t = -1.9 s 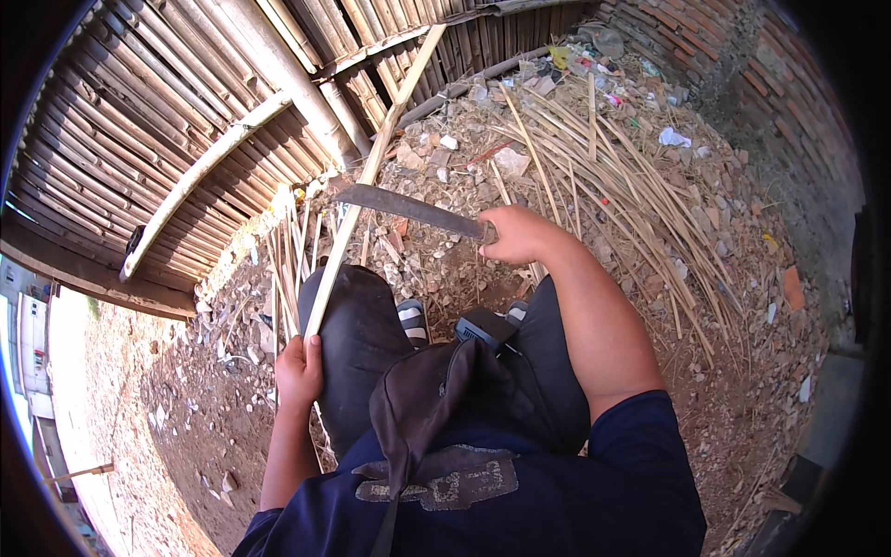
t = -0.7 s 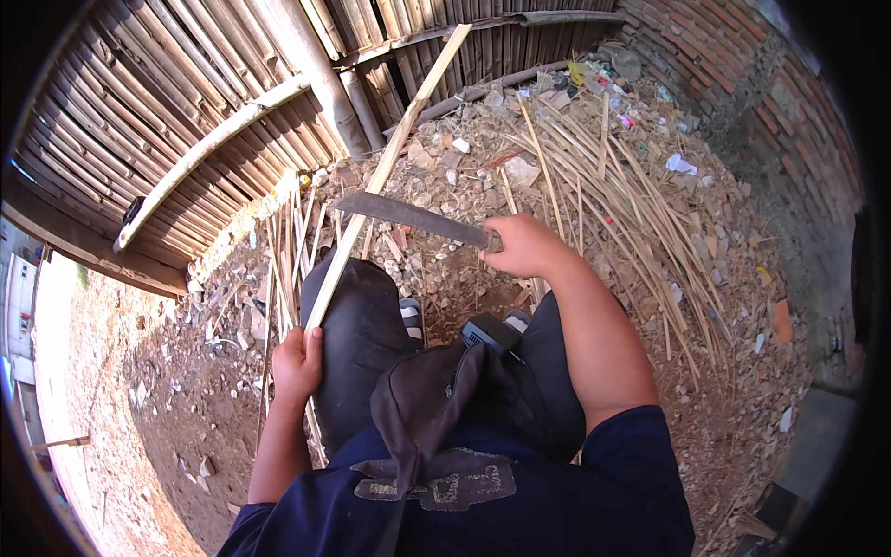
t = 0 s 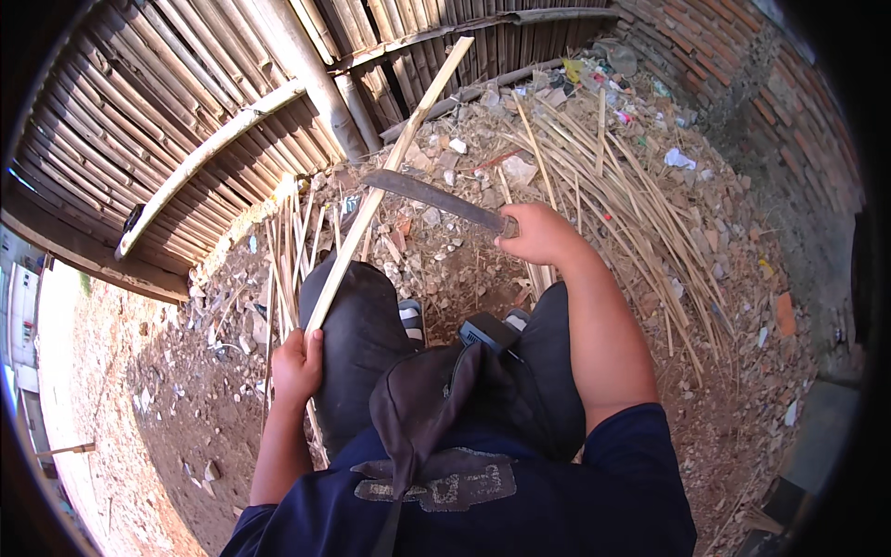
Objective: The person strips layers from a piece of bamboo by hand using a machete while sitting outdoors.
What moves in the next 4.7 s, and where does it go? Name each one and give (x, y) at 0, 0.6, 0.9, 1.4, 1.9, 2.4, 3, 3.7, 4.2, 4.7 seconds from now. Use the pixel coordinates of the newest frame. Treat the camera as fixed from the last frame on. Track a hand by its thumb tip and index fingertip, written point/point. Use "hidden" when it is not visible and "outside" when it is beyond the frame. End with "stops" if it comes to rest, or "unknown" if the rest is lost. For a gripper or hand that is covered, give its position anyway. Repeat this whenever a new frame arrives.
machete: (445, 202) (464, 183) (419, 230) (425, 224) (441, 198) (463, 177) (458, 185) (452, 191) stops

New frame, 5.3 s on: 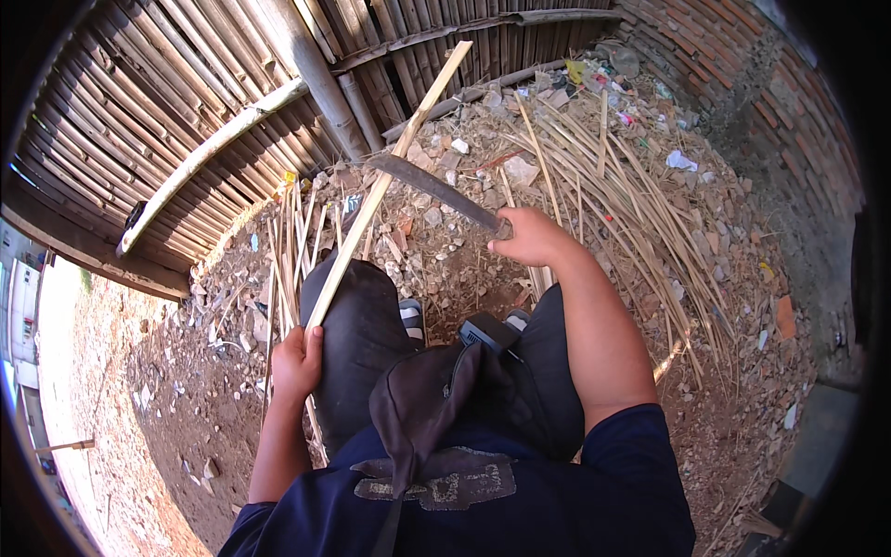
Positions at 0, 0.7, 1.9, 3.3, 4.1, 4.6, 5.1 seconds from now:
machete: (448, 195) (447, 195) (477, 169) (426, 225) (426, 228) stops
right hand: (492, 248)/(498, 226) (491, 254)/(496, 232) (520, 235)/(524, 214) (489, 254)/(491, 237) (483, 261)/(490, 242) stops

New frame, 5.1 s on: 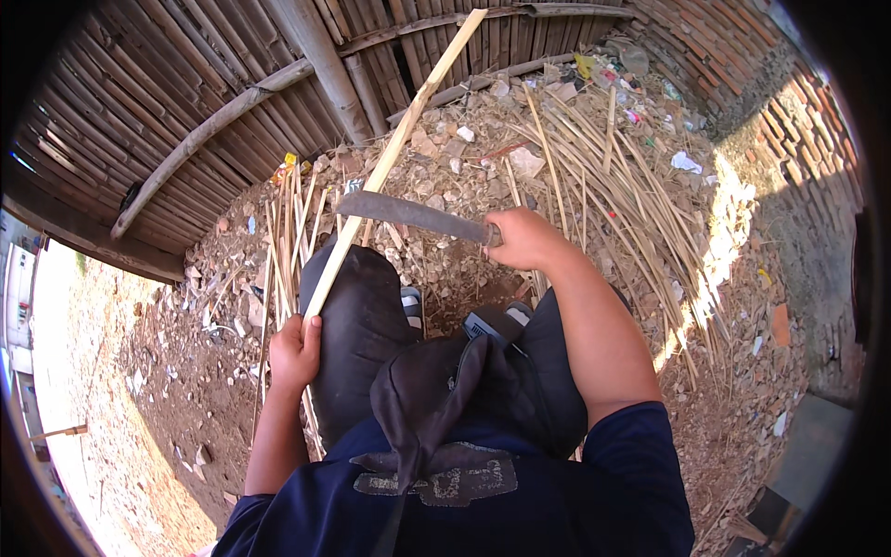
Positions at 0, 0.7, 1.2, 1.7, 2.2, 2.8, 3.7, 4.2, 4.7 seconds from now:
machete: (426, 219) (443, 193) (430, 205) (422, 210) (411, 224) (411, 231) (422, 216) stops
right hand: (486, 253)/(492, 237) (505, 240)/(511, 222) (498, 240)/(506, 221) (492, 238)/(495, 216) (489, 247)/(487, 224) (492, 256)/(485, 234) (494, 248)/(490, 222) (495, 246)/(494, 232) (484, 259)/(488, 238)

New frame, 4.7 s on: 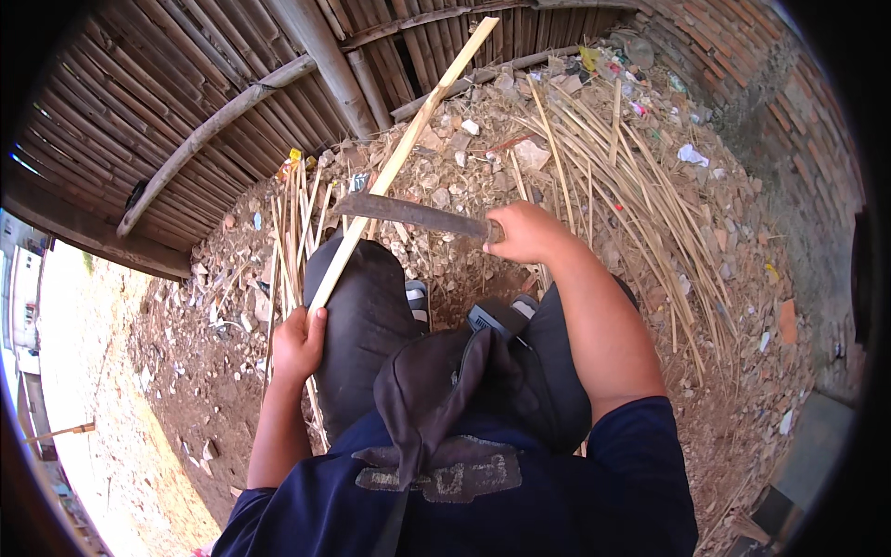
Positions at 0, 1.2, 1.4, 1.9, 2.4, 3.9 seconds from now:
machete: (425, 216) (421, 222) (416, 223) (408, 231) (416, 231) (420, 224)
right hand: (488, 251)/(492, 230) (490, 249)/(492, 232) (482, 250)/(490, 238) (476, 255)/(473, 242) (483, 258)/(483, 239) (488, 248)/(489, 230)

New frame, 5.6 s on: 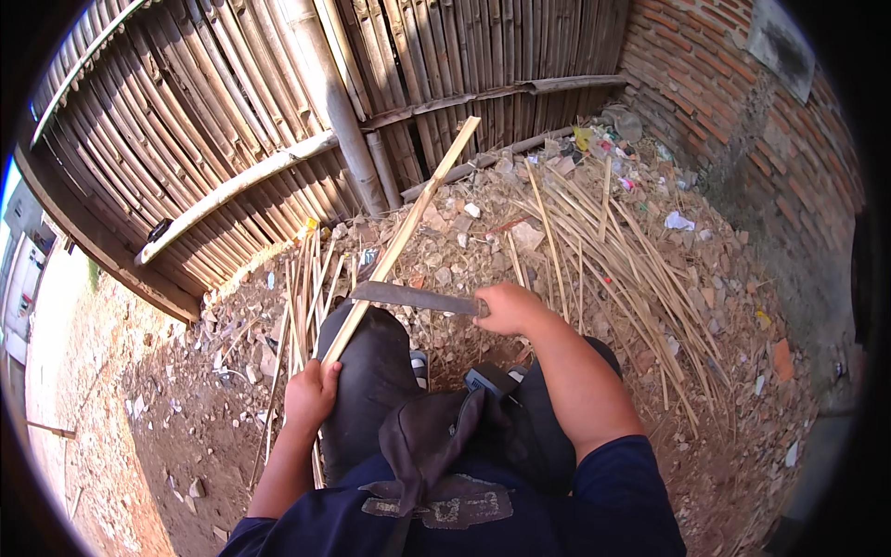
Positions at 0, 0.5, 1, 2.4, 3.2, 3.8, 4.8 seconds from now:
machete: (423, 299) (422, 300) (421, 301) (420, 301) (424, 306) (427, 312) (449, 303)
right hand: (479, 324)/(483, 310) (476, 326)/(478, 311) (476, 327)/(476, 310) (474, 328)/(477, 311) (474, 333)/(477, 315) (477, 329)/(476, 311) (506, 320)/(503, 302)

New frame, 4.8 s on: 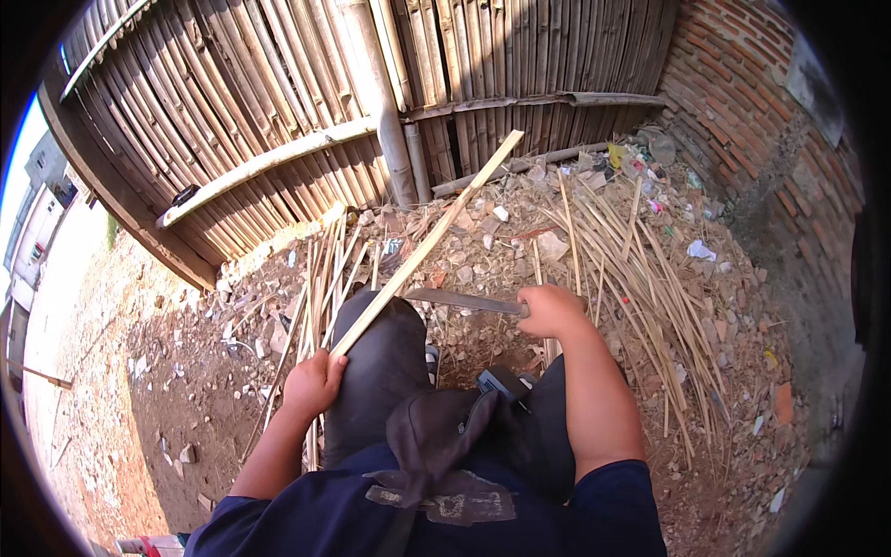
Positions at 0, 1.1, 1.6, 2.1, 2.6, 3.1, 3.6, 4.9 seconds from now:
long pale bamboo strip: (426, 246) (443, 254) (411, 243) (432, 258) (435, 291) (470, 300) stops
machete: (471, 302) (536, 236) (516, 218) (576, 198) (461, 272) (462, 272) (477, 258) (482, 263)
left hand: (347, 361)/(325, 369) (348, 368)/(333, 365) (342, 372)/(325, 369) (356, 365)/(334, 352) (351, 393)/(329, 388) (359, 387)/(339, 389) stops
right hand: (524, 326)/(523, 308) (551, 281)/(568, 274) (541, 274)/(558, 268) (570, 256)/(586, 255) (511, 302)/(520, 289) (507, 310)/(511, 295) (512, 301)/(523, 287) (515, 307)/(530, 294)

